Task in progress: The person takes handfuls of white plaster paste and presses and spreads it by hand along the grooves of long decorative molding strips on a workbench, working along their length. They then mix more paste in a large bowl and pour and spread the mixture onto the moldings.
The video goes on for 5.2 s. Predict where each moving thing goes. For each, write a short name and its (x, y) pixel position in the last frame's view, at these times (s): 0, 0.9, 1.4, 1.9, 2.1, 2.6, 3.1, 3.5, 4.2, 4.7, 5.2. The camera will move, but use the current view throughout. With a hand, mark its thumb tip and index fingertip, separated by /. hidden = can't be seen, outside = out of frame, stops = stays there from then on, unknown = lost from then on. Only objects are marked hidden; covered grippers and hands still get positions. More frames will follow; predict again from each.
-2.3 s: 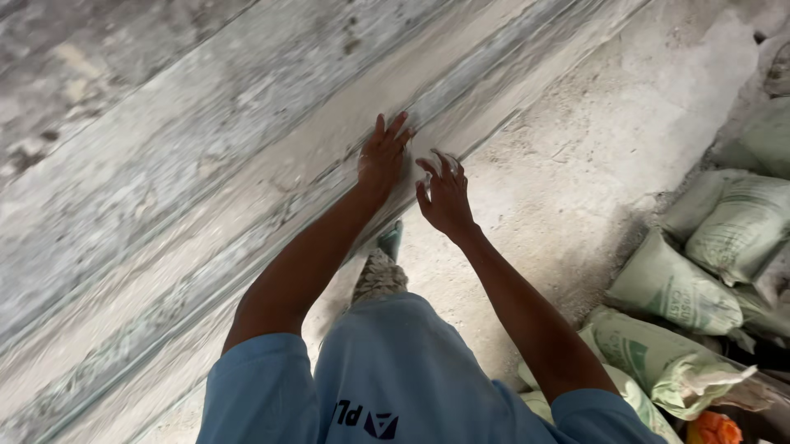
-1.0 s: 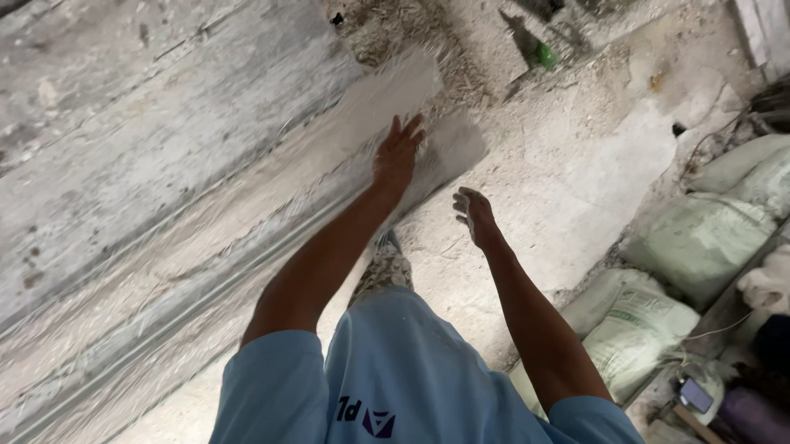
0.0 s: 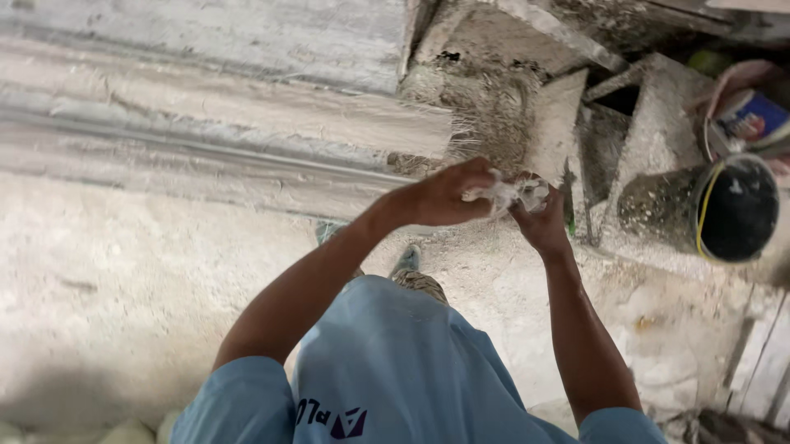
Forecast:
clump of white fibrous plaster: (506, 194) (396, 177) hidden hidden hidden hidden (468, 209) (466, 210) (428, 207) (437, 204) (407, 222)
left hand: (490, 207)/(500, 193) (299, 186)/(291, 186) (257, 170)/(251, 168) (285, 203)/(277, 180) (299, 210)/(292, 196) (406, 229)/(400, 208) (450, 211)/(448, 201) (426, 206)/(426, 200) (422, 227)/(412, 207) (426, 255)/(426, 236) (405, 245)/(388, 224)
right hand: (505, 199)/(506, 185) (385, 189)/(382, 177) (412, 206)/(405, 189) (328, 212)/(336, 180) (349, 207)/(362, 187) (467, 191)/(475, 182) (460, 208)/(452, 206) (456, 212)/(457, 194) (433, 215)/(427, 195) (433, 204)/(436, 194) (426, 223)/(418, 192)

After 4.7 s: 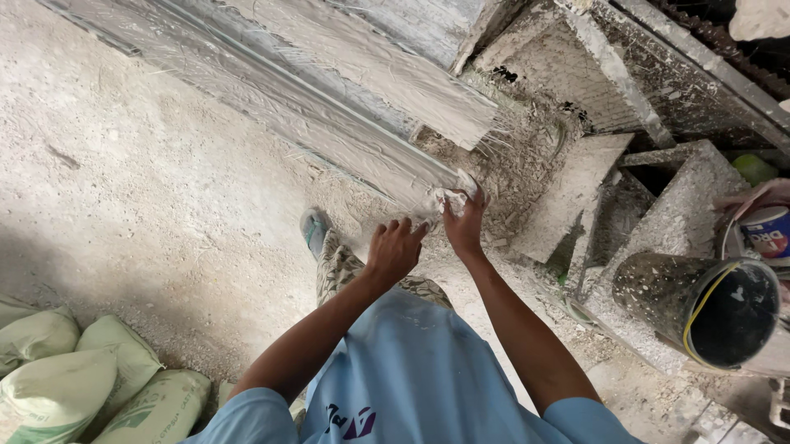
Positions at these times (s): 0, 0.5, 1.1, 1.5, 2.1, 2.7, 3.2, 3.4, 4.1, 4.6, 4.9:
clump of white fibrous plaster: (448, 200) (412, 205) (373, 170) (361, 177) (275, 128) (297, 135) (248, 105) (224, 89) (180, 64) (150, 42) (132, 28)
left hand: (418, 244)/(425, 226) (401, 226)/(393, 200) (372, 191)/(372, 177) (361, 207)/(351, 179) (285, 151)/(273, 129) (275, 145)/(272, 130) (259, 121)/(248, 109) (236, 112)/(219, 93) (199, 94)/(180, 72) (88, 19)/(101, 32) (85, 4)/(98, 9)
right hand: (444, 198)/(451, 189) (430, 212)/(435, 179) (392, 163)/(384, 130) (395, 185)/(387, 151) (290, 120)/(265, 82) (307, 132)/(300, 84) (259, 110)/(240, 64) (240, 96)/(217, 52) (188, 66)/(167, 18) (92, 11)/outside (127, 14)/outside

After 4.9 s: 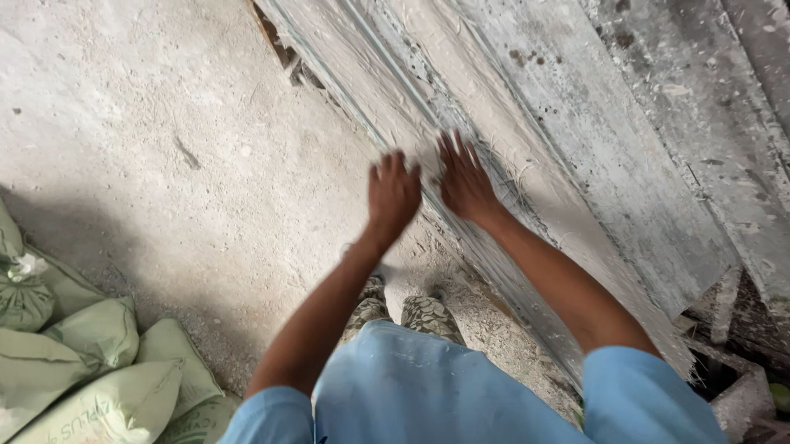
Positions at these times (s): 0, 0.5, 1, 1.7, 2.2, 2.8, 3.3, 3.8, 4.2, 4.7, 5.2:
clump of white fibrous plaster: (420, 176) (399, 146) (303, 34) hidden hidden hidden hidden hidden hidden hidden hidden
left hand: (417, 170)/(414, 165) (397, 171)/(384, 148) (312, 55)/(303, 48) (316, 74)/(307, 49) (297, 38)/(286, 28) outside outside outside outside outside outside
right hand: (432, 175)/(437, 133) (409, 152)/(410, 109) (310, 46)/outside (354, 92)/(351, 37) (289, 14)/outside (297, 7)/outside outside outside outside outside outside

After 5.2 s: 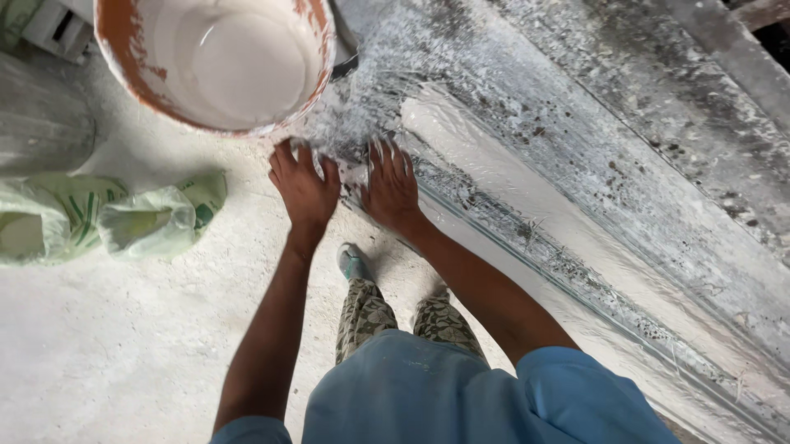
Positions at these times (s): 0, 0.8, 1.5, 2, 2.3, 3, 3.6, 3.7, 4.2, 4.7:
clump of white fibrous plaster: hidden (536, 232) (513, 188) (535, 216) (549, 233) (583, 274) (685, 361) (698, 375) (764, 429) outside
left hand: (326, 157)/(312, 142) (384, 180)/(373, 158) (418, 97)/(422, 94) (410, 102)/(413, 97) (444, 123)/(463, 131) (610, 245)/(633, 240) (713, 334)/(733, 329) (731, 346)/(750, 340) outside outside
right hand: (356, 183)/(371, 135) (546, 222)/(535, 217) (521, 178)/(512, 182) (416, 146)/(441, 124) (503, 210)/(535, 194) (574, 267)/(611, 250) (677, 351)/(716, 346) (689, 368)/(724, 363) (755, 421)/(786, 420) outside

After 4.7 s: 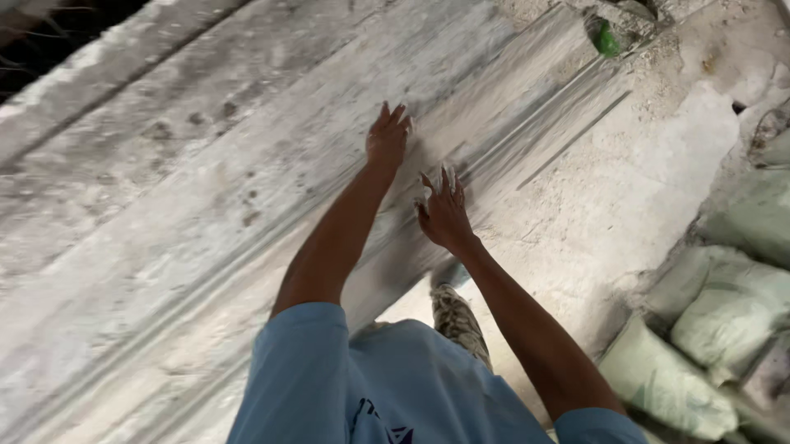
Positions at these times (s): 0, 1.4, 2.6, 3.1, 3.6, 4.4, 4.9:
clump of white fibrous plaster: (425, 195) outside (542, 37) (523, 49) (535, 45) (516, 84) (484, 107)
left hand: (411, 134)/(417, 110) outside (542, 37)/(540, 42) (529, 63)/(517, 74) (561, 68)/(539, 68) (541, 85)/(515, 94) (507, 105)/(495, 113)
right hand: (416, 202)/(423, 171) outside (545, 45)/(530, 32) (524, 55)/(508, 43) (530, 50)/(520, 40) (519, 80)/(488, 66) (485, 104)/(456, 94)

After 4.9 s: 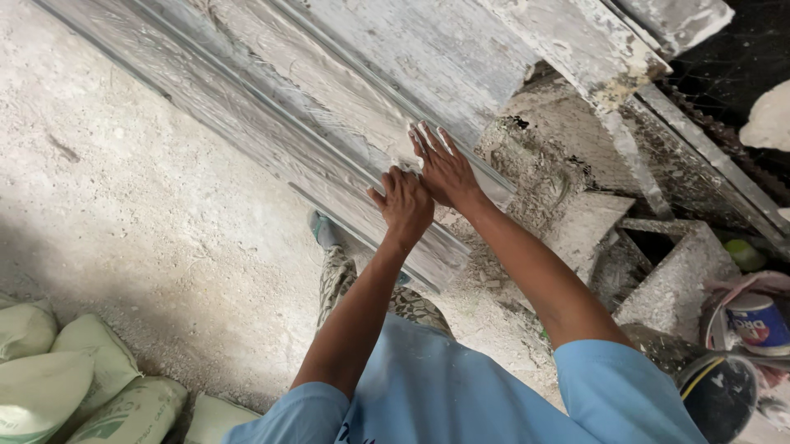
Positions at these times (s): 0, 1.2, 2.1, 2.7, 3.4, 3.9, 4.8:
clump of white fibrous plaster: (411, 168) (305, 87) (304, 88) (307, 82) (245, 34) (213, 12) outside
left hand: (421, 193)/(411, 185) (321, 117)/(306, 98) (278, 89)/(281, 91) (288, 99)/(281, 86) (250, 61)/(239, 53) outside outside
right hand: (416, 170)/(414, 129) (324, 86)/(304, 48) (320, 94)/(300, 52) (331, 110)/(321, 60) (254, 45)/outside (215, 7)/outside outside

